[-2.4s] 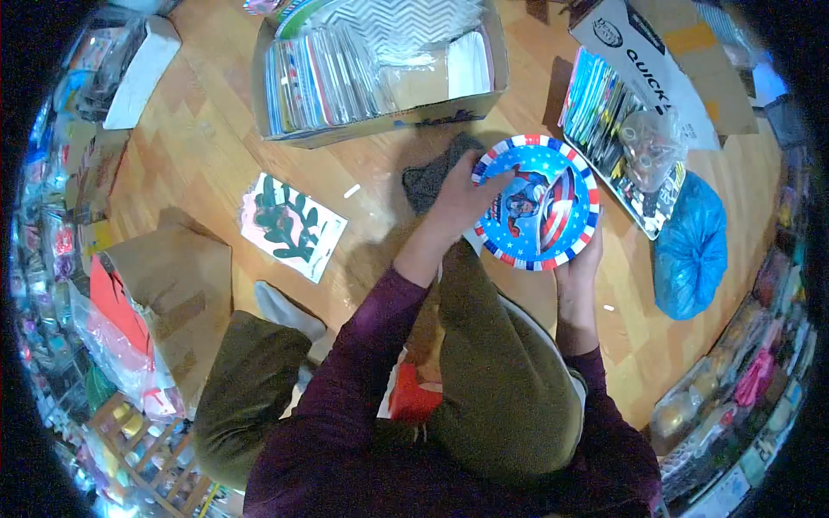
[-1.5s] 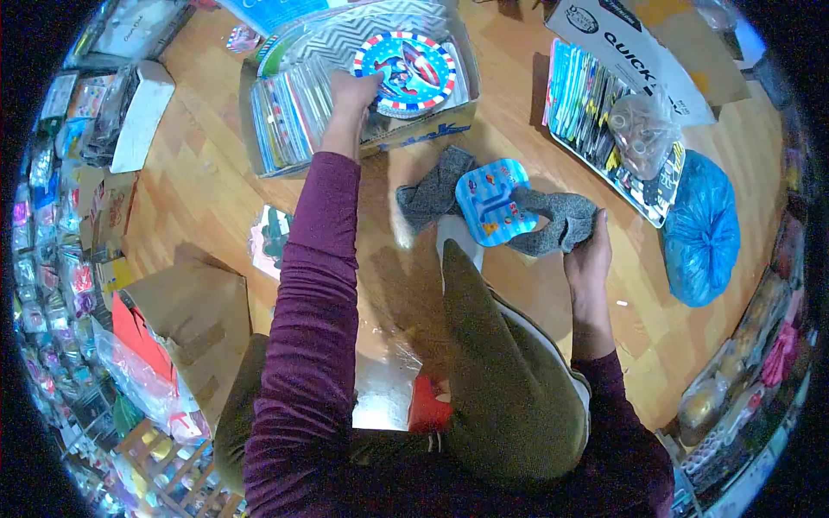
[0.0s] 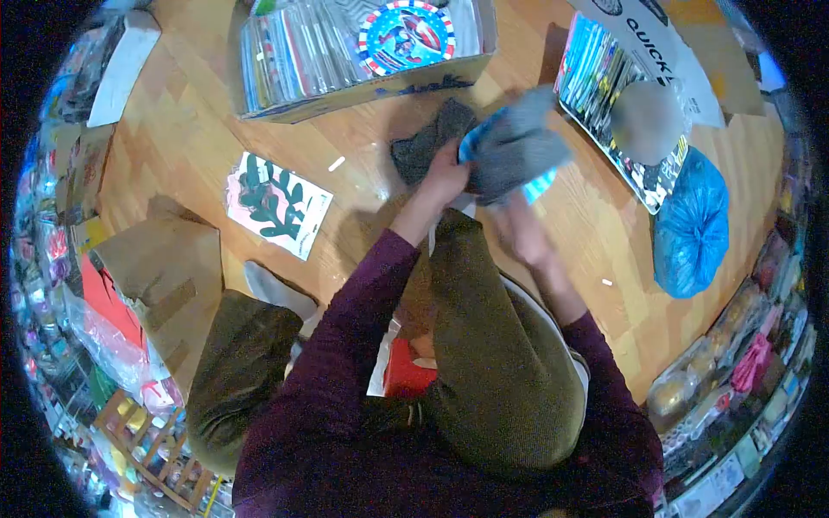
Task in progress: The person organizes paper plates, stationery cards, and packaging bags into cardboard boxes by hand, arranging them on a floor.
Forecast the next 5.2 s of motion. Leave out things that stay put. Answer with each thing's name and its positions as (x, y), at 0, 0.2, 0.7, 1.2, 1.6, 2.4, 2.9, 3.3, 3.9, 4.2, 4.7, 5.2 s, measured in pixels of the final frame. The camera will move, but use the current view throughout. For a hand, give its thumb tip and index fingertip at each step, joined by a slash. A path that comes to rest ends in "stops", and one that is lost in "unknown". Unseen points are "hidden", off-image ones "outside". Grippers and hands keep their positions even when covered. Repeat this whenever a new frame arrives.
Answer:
blue square first-birthday plates: (518, 162) (526, 164) (511, 148) (524, 189) (491, 146) (467, 175) outside outside (367, 2) (352, 3) (355, 17) outside
gray wiping cloth: (514, 148) (494, 122) (488, 182) (598, 136) (517, 232) (481, 95) outside hidden hidden hidden hidden outside
packet of green leaf and pink decorations: (277, 205) (277, 205) (277, 205) (277, 205) (277, 205) (277, 205) (273, 200) (279, 198) (292, 185) stops
left hand: (476, 165)/(475, 148) (470, 168)/(467, 145) (454, 158)/(453, 148) (485, 152)/(491, 145) (440, 114)/(426, 114) (428, 151)/(419, 115) (253, 240)/(249, 240) (264, 225)/(252, 240) (268, 219)/(267, 226) stops
right hand: (488, 209)/(495, 175) (470, 189)/(474, 150) (495, 234)/(489, 217) (620, 174)/(592, 147) (554, 192)/(523, 173) (527, 180)/(525, 168) outside outside outside outside outside outside

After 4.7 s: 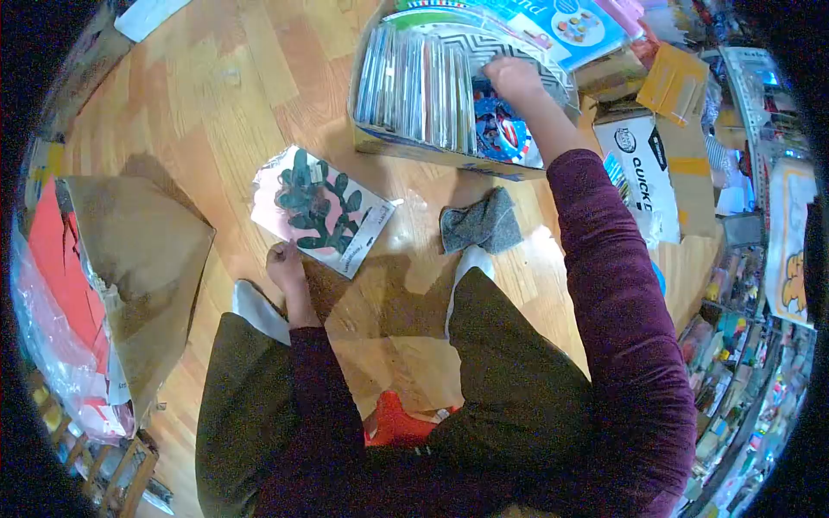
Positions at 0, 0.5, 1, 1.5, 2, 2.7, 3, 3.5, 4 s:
stack of round superhero paper plates: (505, 133) (505, 133) (505, 133) (505, 133) (505, 133) (487, 130) (495, 129) (517, 44) (389, 121)
blue square first-birthday plates: (490, 93) (500, 57) (445, 29) (555, 82) (637, 144) (642, 190) (642, 191) (662, 185) (556, 116)
gray wiping cloth: hidden (536, 93) (484, 78) (573, 138) (613, 194) (614, 235) (613, 232) (625, 223) (553, 169)
packet of green leaf and pink decorations: (320, 210) (320, 209) (321, 209) (323, 208) (356, 183) stops
left hand: (292, 241)/(290, 248) (292, 241)/(289, 247) (293, 242)/(288, 245) (290, 244)/(286, 248) (465, 116)/(457, 94) (488, 117)/(471, 99) (502, 117)/(487, 91) (505, 35)/(496, 22) (371, 126)/(388, 110)
right hand: (496, 74)/(494, 75) (525, 44)/(528, 38) (470, 31)/(477, 19) (587, 92)/(594, 80) (649, 164)/(654, 158) (646, 217)/(647, 211) (644, 217)/(647, 208) (664, 205)/(663, 198) (574, 125)/(576, 121)

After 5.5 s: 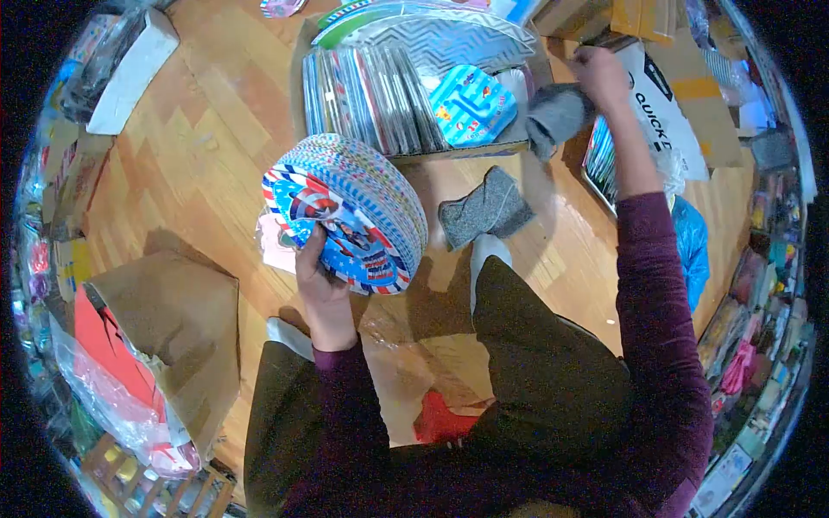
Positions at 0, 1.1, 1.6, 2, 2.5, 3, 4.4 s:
stack of round superhero paper plates: (345, 215) (334, 227) (333, 224) (332, 267) (392, 294) (383, 299) (461, 200)
blue square first-birthday plates: (471, 105) (471, 105) (471, 105) (471, 105) (469, 105) (470, 107) (561, 101)
gray wiping cloth: (558, 117) (541, 149) (631, 143) (616, 194) (515, 156) (519, 150) (601, 258)
flat pink packet of white cards: (516, 88) (514, 102) (604, 65) (537, 166) (435, 277) (424, 278) (573, 188)
left hand: (307, 230)/(319, 204) (315, 240)/(320, 222) (307, 238)/(312, 219) (327, 244)/(340, 218) (374, 270)/(386, 249) (354, 271)/(364, 251) (520, 161)/(501, 120)
right hand: (573, 63)/(580, 57) (526, 102)/(524, 94) (659, 78)/(656, 73) (590, 203)/(589, 188) (502, 86)/(508, 75) (500, 92)/(490, 75) (591, 234)/(580, 215)

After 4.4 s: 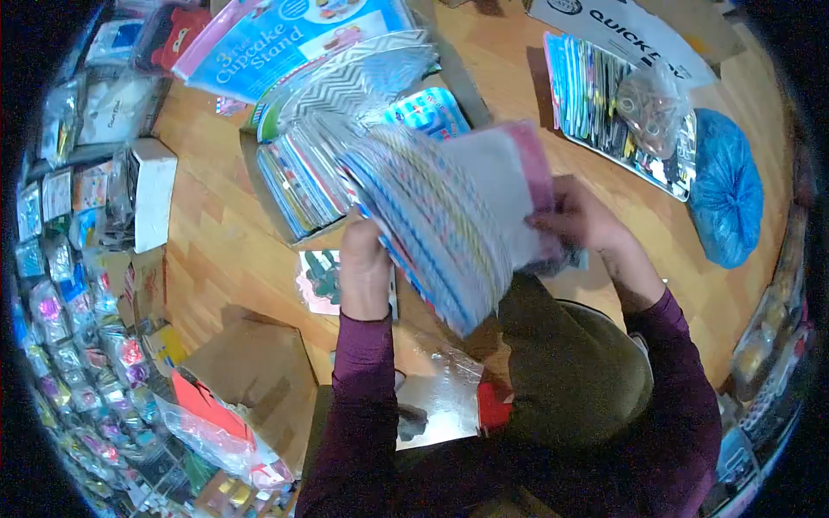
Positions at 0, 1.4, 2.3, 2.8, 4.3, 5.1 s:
stack of round superhero paper plates: (425, 227) (423, 126) (411, 135) (411, 135) (411, 135) hidden
gray wiping cloth: (554, 262) (601, 206) (482, 123) (486, 122) (391, 474) outside
packet of green leaf and pink decorations: (324, 281) (324, 281) (324, 281) (324, 281) (338, 294) (442, 420)
flat pink packet of white cards: (499, 192) (590, 129) (370, 88) (407, 109) stops
left hand: (388, 219)/(375, 175) (398, 120)/(379, 108) (308, 486)/(290, 449) (326, 499)/(293, 470) (330, 299)/(329, 301) (332, 445)/(323, 404)
right hand: (532, 239)/(518, 218) (613, 162)/(608, 145) (399, 72)/(392, 67) (420, 83)/(423, 66) (362, 464)/(360, 444) outside

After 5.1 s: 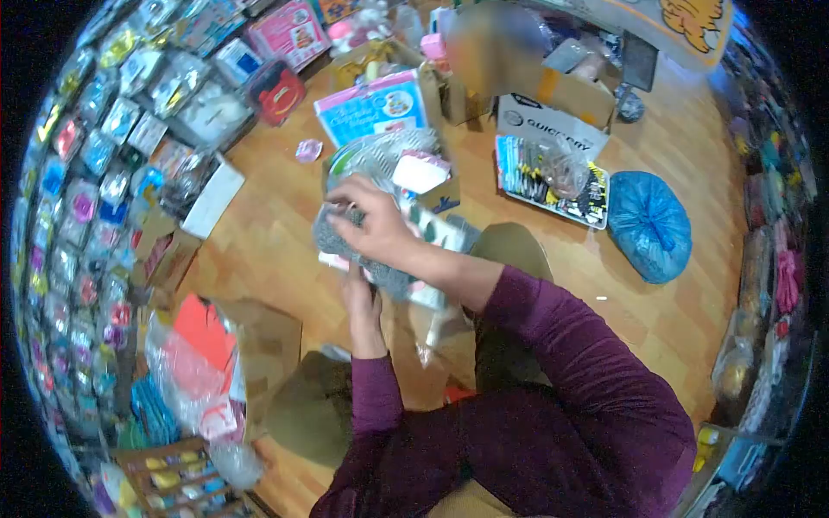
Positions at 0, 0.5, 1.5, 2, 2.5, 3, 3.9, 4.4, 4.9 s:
gray wiping cloth: (363, 253) (328, 281) (360, 191) (412, 234) (270, 283) (408, 128) (405, 197) (422, 190) (401, 197)
packet of green leaf and pink decorations: (417, 246) (354, 260) (216, 259) (300, 239) (249, 232) (276, 235) (338, 172) (346, 165) (343, 184)
left hand: (352, 252)/(353, 241) (311, 281)/(315, 262) (191, 315)/(189, 285) (226, 268)/(217, 250) (239, 257)/(270, 223) (250, 268)/(268, 235) (341, 234)/(306, 191) (224, 299)/(194, 291) (213, 414)/(201, 407)
right hand: (337, 214)/(335, 196) (318, 265)/(298, 239) (351, 179)/(346, 172) (331, 211)/(321, 188) (288, 303)/(260, 271) (384, 100)/(384, 95) (379, 150)/(376, 144) (388, 146)/(386, 136) (360, 164)/(362, 154)

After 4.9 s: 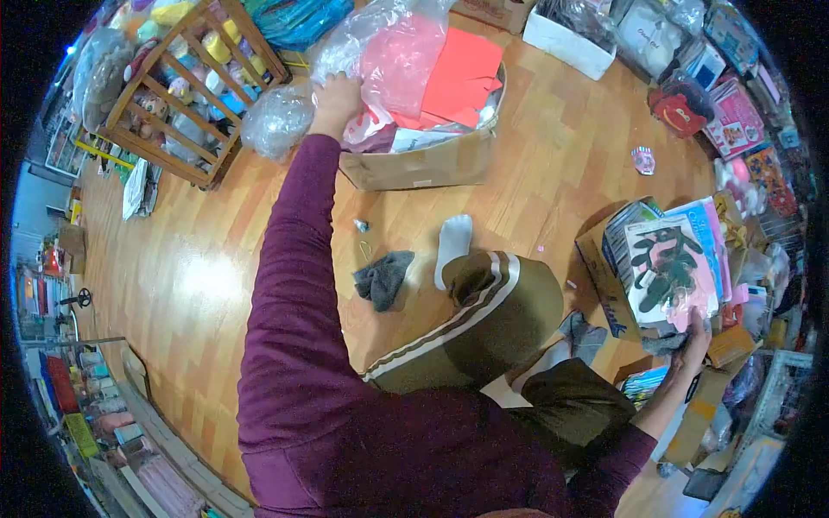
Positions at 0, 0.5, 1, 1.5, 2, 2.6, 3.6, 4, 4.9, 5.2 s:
gray wiping cloth: (663, 343) (660, 331) (661, 329) (661, 330) (660, 336) (661, 333) (661, 337) (662, 342) (661, 325) (658, 332)
packet of green leaf and pink decorations: (668, 269) (659, 257) (659, 260) (659, 262) (664, 267) (663, 268) (666, 267) (662, 279) (653, 262) (653, 268)
pink bag of white cards with red ribbon: (368, 127) (354, 116) (392, 87) (383, 102) (339, 111) (233, 64) (377, 106) stops
clear packet of silver patterned items: hidden hidden (320, 111) (320, 111) (320, 111) (320, 111) (326, 68) (329, 64) (308, 83) (311, 80)
left hand: (355, 102)/(357, 83) (342, 113)/(316, 110) (412, 64)/(407, 62) (463, 100)/(456, 87) (321, 115)/(301, 98) (214, 101)/(201, 84) (317, 72)/(289, 74) (340, 83)/(337, 81) (363, 105)/(350, 98) (364, 108)/(351, 98)
right hand: (695, 308)/(697, 301) (692, 293)/(693, 284) (690, 292)/(693, 282) (689, 296)/(689, 286) (689, 301)/(692, 291) (691, 297)/(693, 290) (693, 302)/(693, 294) (691, 308)/(691, 302) (686, 287)/(680, 282) (685, 292)/(680, 288)

